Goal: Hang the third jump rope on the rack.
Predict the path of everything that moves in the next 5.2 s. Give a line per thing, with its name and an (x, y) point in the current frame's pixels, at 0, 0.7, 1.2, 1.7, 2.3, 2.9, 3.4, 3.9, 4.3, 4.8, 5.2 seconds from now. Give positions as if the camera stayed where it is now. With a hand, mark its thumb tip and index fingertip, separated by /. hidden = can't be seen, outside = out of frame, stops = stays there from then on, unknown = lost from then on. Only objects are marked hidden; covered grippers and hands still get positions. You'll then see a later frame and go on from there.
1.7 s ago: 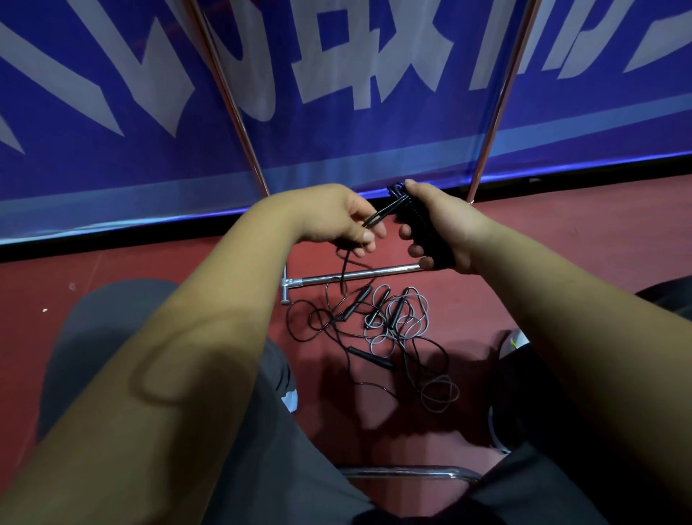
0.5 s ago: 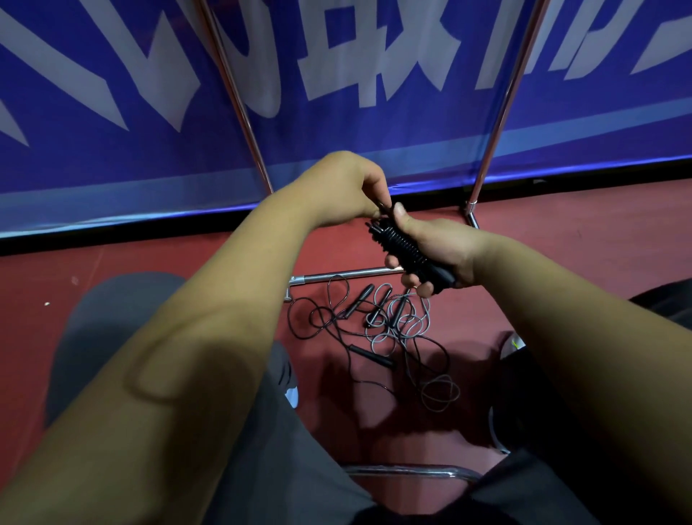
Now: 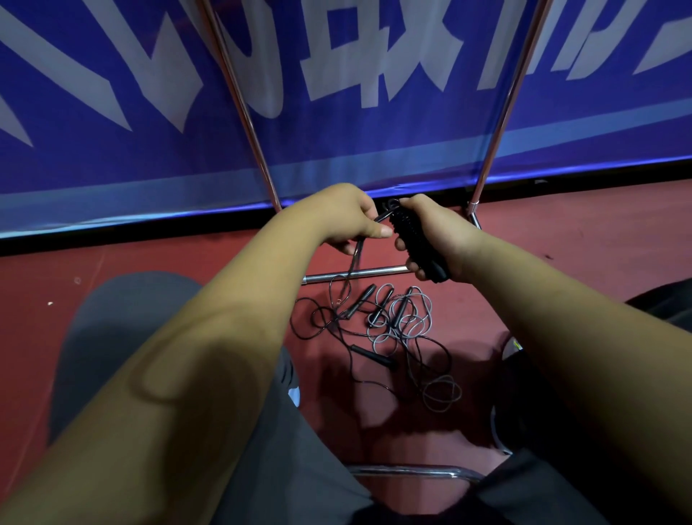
black jump rope: (415, 238) (421, 228) (419, 237) (413, 248) (406, 268) (413, 247) (410, 242) (406, 237) stops
left hand: (388, 236)/(367, 232) (391, 214)/(392, 217) (386, 248)/(371, 251) (361, 257)/(360, 256) (382, 222)/(387, 216) (390, 240)/(371, 218) (376, 214)/(369, 217) (371, 204)/(376, 192) (371, 209)/(380, 198) (378, 205)/(382, 200) (382, 198)/(388, 194)
right hand: (403, 202)/(393, 231) (413, 184)/(402, 212) (400, 192)/(394, 231) (384, 219)/(378, 259) (371, 238)/(379, 258) (400, 200)/(391, 229) (401, 198)/(402, 216) (397, 204)/(396, 210) (404, 199)/(395, 202) (399, 200)/(388, 205) (397, 205)/(395, 205)

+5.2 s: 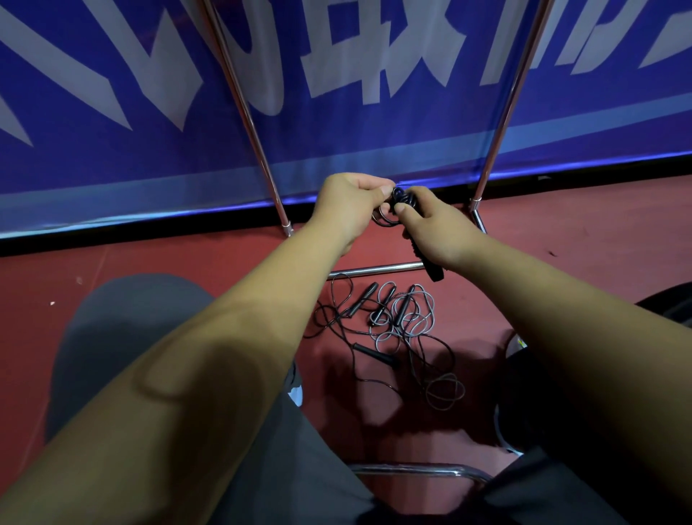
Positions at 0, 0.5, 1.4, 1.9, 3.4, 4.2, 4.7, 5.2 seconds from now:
black jump rope: (412, 232) (411, 235) (414, 226) (420, 227) (394, 210) (395, 120) outside outside
left hand: (385, 196)/(390, 192) (386, 200)/(398, 204) (380, 201)/(384, 184) (380, 194)/(393, 175) (347, 149)/(356, 147) outside outside outside
right hand: (400, 202)/(398, 203) (400, 205)/(396, 207) (407, 191)/(396, 202) (406, 191)/(399, 204) (375, 202)/(378, 205) (392, 51)/(395, 62) outside outside

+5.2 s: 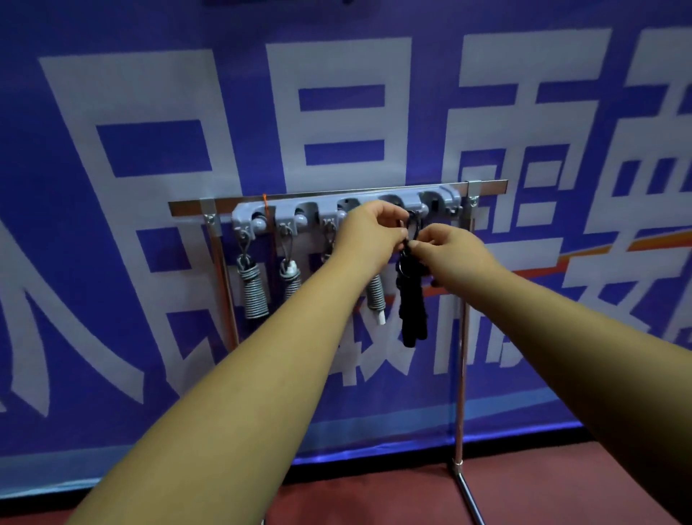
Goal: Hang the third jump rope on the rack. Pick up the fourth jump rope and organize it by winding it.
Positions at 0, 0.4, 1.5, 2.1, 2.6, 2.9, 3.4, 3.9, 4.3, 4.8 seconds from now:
black jump rope: (411, 292) (463, 274) (450, 265) stops
left hand: (397, 238)/(403, 223) (454, 219)/(460, 207) (411, 346)/(418, 346) outside outside outside outside outside outside outside
right hand: (409, 240)/(410, 248) (469, 221)/(466, 223) (437, 330)/(433, 339) outside outside outside outside outside outside (451, 473)/(451, 483)

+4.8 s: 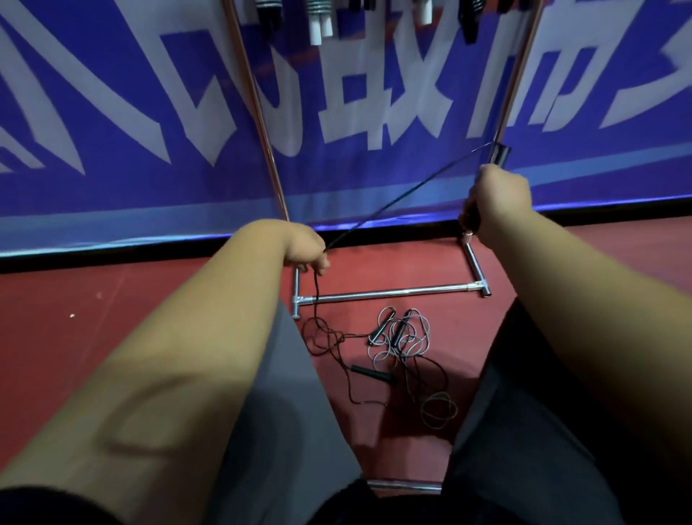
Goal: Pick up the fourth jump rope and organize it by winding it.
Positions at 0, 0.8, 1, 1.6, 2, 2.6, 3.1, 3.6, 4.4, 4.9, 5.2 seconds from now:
black jump rope: (400, 200) (416, 203) (434, 195) (420, 209) (437, 195) (420, 211) (418, 235) (432, 193) (418, 207) (431, 228) (411, 236)
left hand: (328, 265)/(321, 269) (375, 246)/(396, 239) (385, 240)/(390, 250) (368, 206)/(382, 209) (382, 210)/(388, 216) (371, 216)/(384, 217) (379, 186)/(383, 190) (391, 250)/(407, 251) (368, 205)/(386, 218) (382, 209)/(391, 209) (357, 182)/(366, 191)
right hand: (481, 180)/(481, 184) (406, 181)/(402, 184) (431, 170)/(424, 176) (403, 201)/(400, 205) (438, 178)/(432, 179) (402, 211)/(395, 214) (394, 243)/(387, 243) (430, 165)/(423, 168) (402, 183)/(397, 187) (406, 221)/(403, 226) (386, 232)/(381, 238)

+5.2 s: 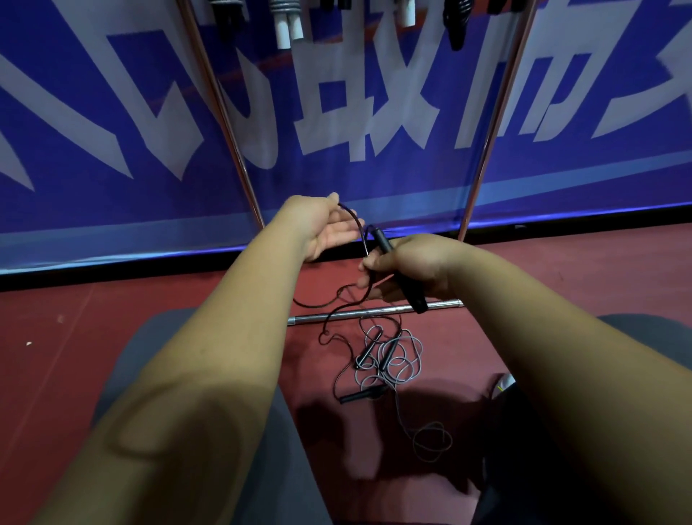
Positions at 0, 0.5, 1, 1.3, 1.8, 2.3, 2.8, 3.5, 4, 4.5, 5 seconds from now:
black jump rope: (396, 276) (422, 232) (405, 251) (417, 231) (392, 275) (416, 231) (377, 266) (381, 261) (380, 262) (379, 234) (380, 227)
left hand: (335, 203)/(345, 214) (363, 255)/(374, 263) (335, 217)/(351, 220) (380, 277)/(388, 275) (342, 192)/(352, 206) (362, 266)/(375, 272) (339, 218)/(346, 214) (341, 237)/(351, 223) (350, 226)/(374, 218) (345, 220)/(354, 215) (337, 187)/(338, 201)
right hand: (368, 262)/(363, 268) (417, 204)/(406, 209) (385, 238)/(378, 243) (405, 209)/(400, 211) (375, 264)/(365, 271) (410, 204)/(400, 208) (369, 251)/(359, 258) (363, 239)/(350, 245) (364, 247)/(350, 255) (370, 226)/(358, 236) (379, 219)/(366, 232)

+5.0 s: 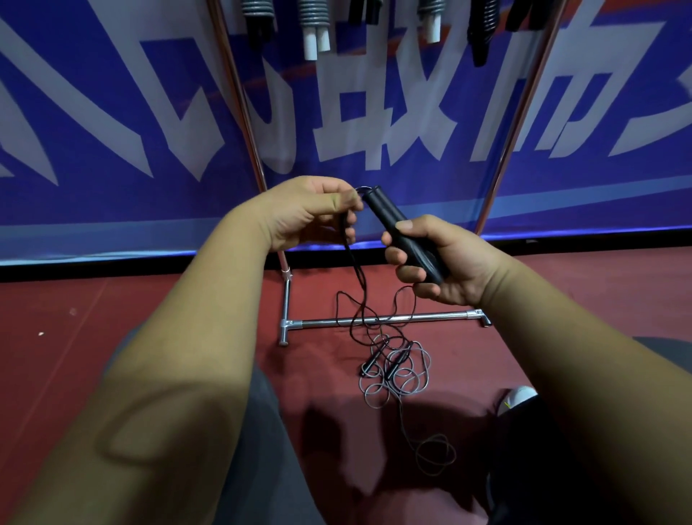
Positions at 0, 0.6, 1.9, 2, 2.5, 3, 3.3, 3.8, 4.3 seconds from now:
black jump rope: (398, 236) (401, 228) (403, 220) (414, 212) (455, 194) (411, 224) (378, 283) (397, 285) (407, 234)
left hand: (358, 195)/(358, 209) (381, 193)/(380, 191) (360, 189)/(365, 204) (363, 244)/(378, 234) (400, 264)/(399, 261) (367, 237)/(372, 238) (376, 248)/(384, 242) (395, 250)/(403, 248) (369, 251)/(364, 255)
right hand: (398, 228)/(385, 241) (389, 246)/(378, 219) (388, 234)/(377, 234) (397, 220)/(381, 214) (438, 192)/(431, 197) (395, 246)/(382, 249) (387, 334)/(363, 330) (401, 315)/(403, 318) (390, 253)/(391, 249)

